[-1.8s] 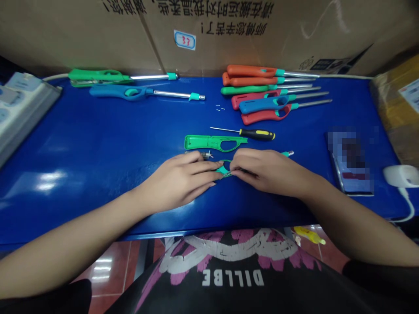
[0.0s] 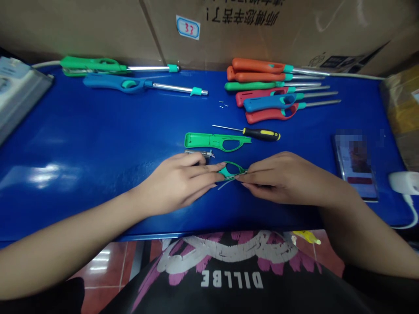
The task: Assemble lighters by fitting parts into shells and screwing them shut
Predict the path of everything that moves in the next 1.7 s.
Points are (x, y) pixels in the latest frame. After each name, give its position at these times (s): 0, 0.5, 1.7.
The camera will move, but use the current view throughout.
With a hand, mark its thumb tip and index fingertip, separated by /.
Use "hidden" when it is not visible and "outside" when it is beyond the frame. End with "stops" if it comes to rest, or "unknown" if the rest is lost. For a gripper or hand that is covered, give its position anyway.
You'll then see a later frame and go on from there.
right hand: (246, 186)/(236, 184) (244, 190)/(231, 182) (243, 197)/(230, 185)

